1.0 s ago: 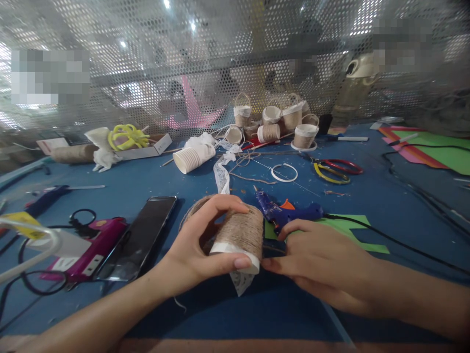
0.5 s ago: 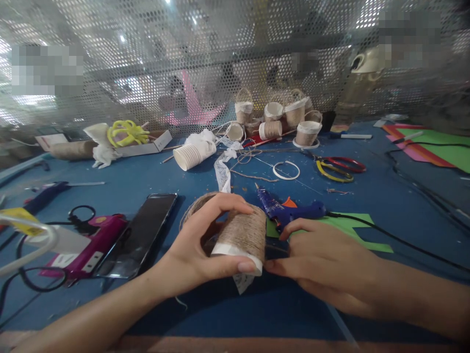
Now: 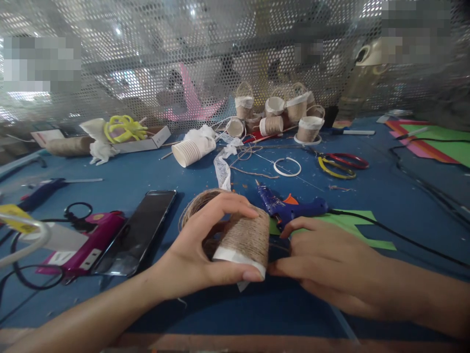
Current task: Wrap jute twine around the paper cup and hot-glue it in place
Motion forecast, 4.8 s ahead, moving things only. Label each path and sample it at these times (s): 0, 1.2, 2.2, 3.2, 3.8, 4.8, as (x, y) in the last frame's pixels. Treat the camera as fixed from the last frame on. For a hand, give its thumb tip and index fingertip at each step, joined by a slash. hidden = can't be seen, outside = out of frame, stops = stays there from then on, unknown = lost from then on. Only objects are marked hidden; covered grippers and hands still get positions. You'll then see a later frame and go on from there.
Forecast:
twine-wrapped paper cup: (244, 243) (240, 231) (237, 225) (237, 227) (238, 226) (241, 237)
left hand: (267, 286)/(258, 221) (257, 266)/(247, 208) (244, 244)/(241, 200) (245, 245)/(242, 201) (250, 246)/(246, 203) (260, 267)/(254, 218)
right hand: (299, 271)/(272, 274) (291, 265)/(277, 272) (296, 259)/(269, 249) (299, 261)/(263, 250) (297, 262)/(262, 250) (298, 259)/(263, 260)

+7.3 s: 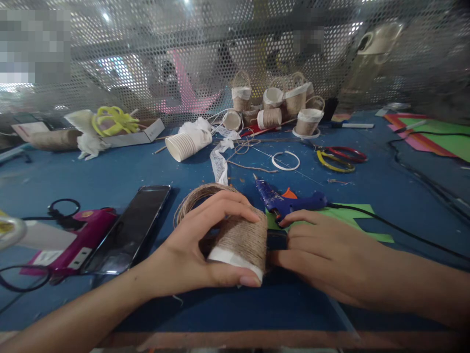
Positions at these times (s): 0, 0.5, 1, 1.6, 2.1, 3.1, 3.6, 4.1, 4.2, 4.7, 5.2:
twine-wrapped paper cup: (240, 245) (240, 245) (240, 245) (241, 246) (241, 249) (237, 238) (235, 234) (229, 225) (229, 224) (228, 223) (214, 208)
coil of jute twine: (192, 198) (192, 198) (193, 197) (193, 197) (194, 197) (193, 196) (192, 196) (262, 252) (262, 252) (262, 251) (246, 224)
left hand: (260, 293)/(257, 224) (261, 293)/(258, 223) (260, 295)/(257, 223) (260, 298)/(259, 225) (261, 301)/(263, 230) (261, 281)/(252, 217) (252, 274)/(248, 212) (246, 252)/(242, 200) (246, 252)/(242, 200) (242, 251)/(240, 197) (205, 219)/(212, 176)

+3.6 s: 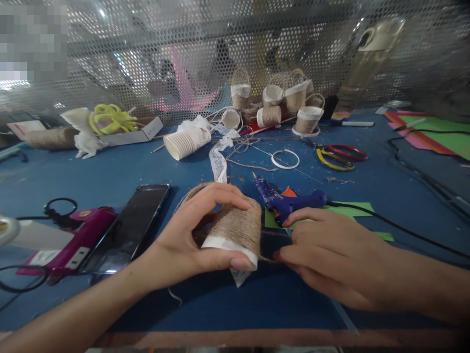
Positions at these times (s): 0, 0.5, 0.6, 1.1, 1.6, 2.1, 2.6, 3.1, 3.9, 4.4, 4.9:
twine-wrapped paper cup: (234, 232) (228, 223) (228, 223) (227, 222) (212, 206) (217, 210) (213, 208) (204, 199) stops
coil of jute twine: (191, 194) (262, 251) (262, 251) (261, 250) (246, 222) (249, 237) (246, 232) (229, 235) stops
left hand: (252, 273)/(248, 211) (245, 251)/(241, 198) (245, 251)/(241, 199) (242, 250)/(239, 196) (203, 218)/(211, 174) (214, 223)/(218, 181) (208, 215)/(213, 175) (195, 205)/(200, 168) (195, 205)/(201, 168) (194, 207)/(200, 167) (192, 210)/(202, 169)
right hand: (299, 259)/(280, 265) (298, 263)/(276, 263) (299, 262)/(276, 263) (298, 263)/(278, 261) (298, 261)/(278, 259) (298, 255)/(281, 252) (305, 255)/(288, 250) (305, 254)/(290, 252) (306, 256)/(291, 256) stops

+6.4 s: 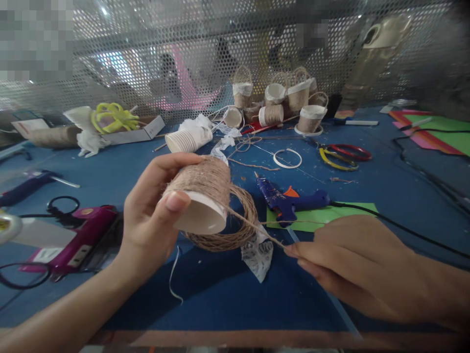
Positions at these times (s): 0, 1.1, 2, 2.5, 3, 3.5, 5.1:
twine-wrapped paper cup: (200, 194) (188, 185) (228, 270) (225, 246) (183, 186) (189, 188) (230, 203)
blue hot glue gun: (286, 202) (286, 202) (286, 202) (286, 202) (286, 202) (286, 202) (363, 200)
coil of jute twine: (230, 230) (221, 222) (219, 191) (240, 192) (222, 222) (220, 225) (220, 225)
left hand: (178, 193)/(200, 162) (148, 147)/(186, 155) (216, 284)/(255, 224) (213, 244)/(246, 209) (133, 160)/(178, 155) (152, 163)/(182, 156) (234, 238)/(218, 172)
right hand: (315, 263)/(298, 263) (314, 262)/(299, 262) (308, 261)/(295, 263) (305, 259)/(292, 258) (299, 248)/(284, 245) (305, 210)/(289, 191) (308, 215)/(324, 232)

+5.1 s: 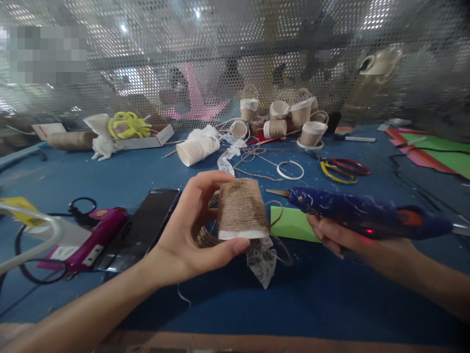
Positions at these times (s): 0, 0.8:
blue hot glue gun: (360, 213) (345, 212)
left hand: (244, 242)/(233, 183) (259, 252)/(249, 197)
right hand: (311, 224)/(325, 241) (297, 231)/(307, 229)

